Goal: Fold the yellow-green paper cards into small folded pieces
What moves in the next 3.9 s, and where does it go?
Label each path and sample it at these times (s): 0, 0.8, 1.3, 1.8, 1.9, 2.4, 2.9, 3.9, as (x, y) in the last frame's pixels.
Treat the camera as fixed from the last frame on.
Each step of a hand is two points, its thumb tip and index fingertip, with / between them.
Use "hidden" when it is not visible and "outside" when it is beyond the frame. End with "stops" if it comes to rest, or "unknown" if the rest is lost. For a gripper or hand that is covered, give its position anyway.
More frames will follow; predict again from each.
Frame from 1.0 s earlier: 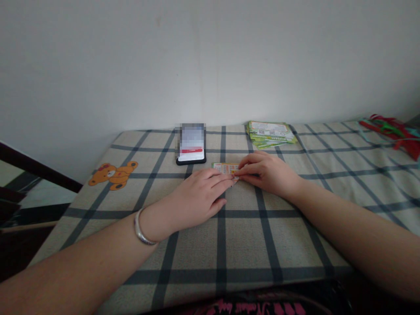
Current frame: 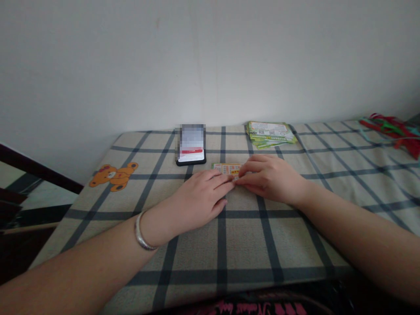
left hand: (228, 200)/(235, 184) (227, 199)/(236, 187) (228, 200)/(238, 187) (227, 198)/(236, 189) (227, 199)/(236, 188) (225, 200)/(234, 186) (224, 201)/(233, 188) (220, 184)/(222, 185)
right hand: (242, 186)/(235, 184) (246, 180)/(243, 180) (252, 175)/(251, 176) (254, 172)/(254, 175) (254, 172)/(254, 175) (253, 171)/(250, 171) (248, 170)/(251, 172) (239, 187)/(237, 179)

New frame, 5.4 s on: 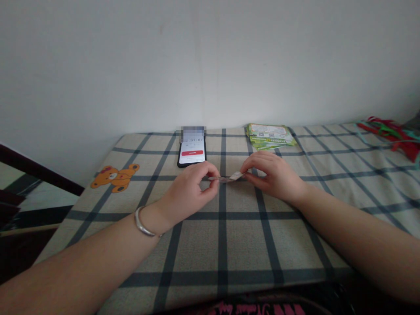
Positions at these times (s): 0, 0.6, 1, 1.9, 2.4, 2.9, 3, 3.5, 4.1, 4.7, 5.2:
left hand: (214, 180)/(218, 180) (214, 178)/(221, 166) (224, 194)/(235, 192) (222, 193)/(230, 183) (222, 193)/(231, 183) (222, 193)/(231, 189) (222, 193)/(231, 190) (223, 194)/(235, 190) (224, 194)/(236, 188) stops
right hand: (245, 176)/(243, 175) (241, 172)/(242, 168) (243, 173)/(244, 170) (252, 180)/(240, 176) (249, 177)/(243, 177) (246, 179)/(241, 181) (246, 178)/(241, 180) (244, 174)/(243, 177) (240, 174)/(241, 176) (240, 175)/(241, 174) (240, 179)/(236, 177)

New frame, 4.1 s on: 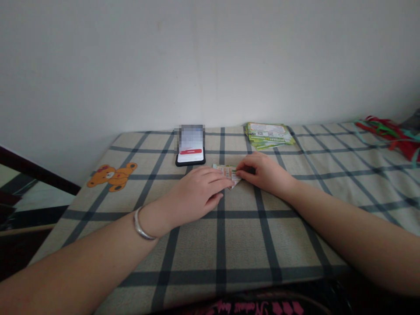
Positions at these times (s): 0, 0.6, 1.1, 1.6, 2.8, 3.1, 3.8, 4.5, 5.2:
left hand: (222, 192)/(234, 186) (222, 193)/(235, 188) (222, 193)/(234, 185) (222, 193)/(234, 184) (226, 200)/(232, 183) (226, 201)/(232, 185) (225, 197)/(233, 185) stops
right hand: (238, 173)/(240, 175) (239, 174)/(240, 173) (239, 177)/(234, 176) (237, 176)/(233, 174) (239, 183)/(234, 183) (239, 183)/(236, 184) (243, 178)/(240, 179) (253, 169)/(247, 170) (243, 181)/(238, 182)

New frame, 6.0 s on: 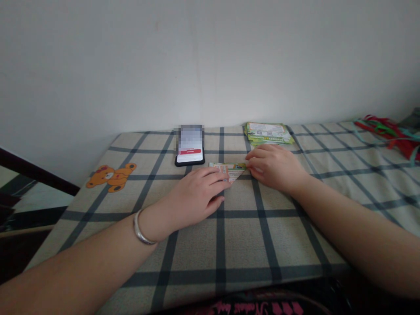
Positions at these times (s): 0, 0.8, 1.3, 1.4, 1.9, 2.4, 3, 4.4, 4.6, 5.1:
folded yellow-green paper card: (230, 171) (231, 172) (230, 176) (230, 176) (231, 179) (232, 187) (234, 182) (227, 181) stops
left hand: (223, 196)/(233, 185) (223, 199)/(235, 187) (220, 189)/(226, 186) (219, 188)/(226, 184) (216, 184)/(221, 184) (217, 187)/(222, 187) (218, 187)/(226, 184) (222, 188)/(223, 185) (222, 188)/(223, 185) (223, 186)/(217, 188)
right hand: (250, 167)/(248, 167) (239, 174)/(232, 163) (241, 175)/(237, 171) (242, 174)/(237, 171) (246, 176)/(241, 178) (244, 182)/(233, 180) (243, 180)/(237, 179) (237, 192)/(232, 185) (236, 186)/(235, 187) (237, 181)/(238, 185)

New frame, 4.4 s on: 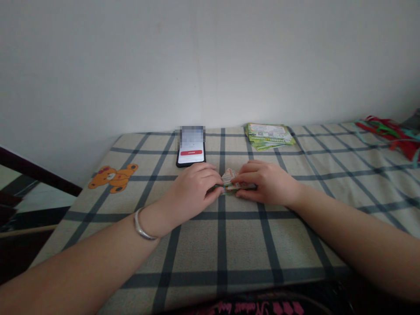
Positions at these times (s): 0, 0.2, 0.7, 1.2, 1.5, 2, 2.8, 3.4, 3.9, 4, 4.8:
left hand: (223, 189)/(224, 186) (223, 189)/(224, 187) (224, 187)/(218, 189) (224, 183)/(219, 186) (225, 183)/(219, 183) (224, 183)/(219, 182) (223, 183)/(220, 178) (223, 187)/(225, 187) stops
right hand: (238, 193)/(233, 186) (237, 188)/(236, 188) (238, 182)/(239, 186) (234, 182)/(235, 183) (233, 182)/(234, 183) (231, 181)/(234, 181) (233, 180)/(234, 180) (235, 180)/(235, 178) (239, 180)/(238, 175) (239, 180)/(238, 177) (242, 185)/(237, 188)

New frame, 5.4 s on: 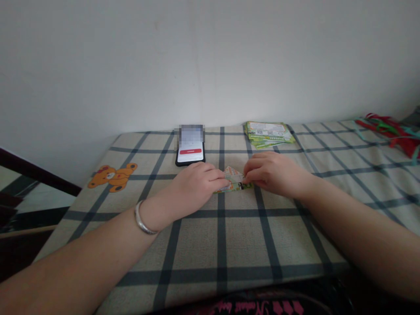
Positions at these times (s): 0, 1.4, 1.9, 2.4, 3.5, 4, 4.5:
left hand: (220, 186)/(227, 184) (206, 184)/(215, 191) (208, 185)/(214, 189) (215, 186)/(218, 183) (215, 179)/(219, 177) (213, 181)/(219, 182) (220, 196)/(222, 181)
right hand: (252, 178)/(245, 186) (260, 177)/(254, 185) (256, 164)/(251, 167) (241, 177)/(240, 173) (244, 173)/(242, 175) (241, 178)/(239, 181) (239, 179)/(237, 180)

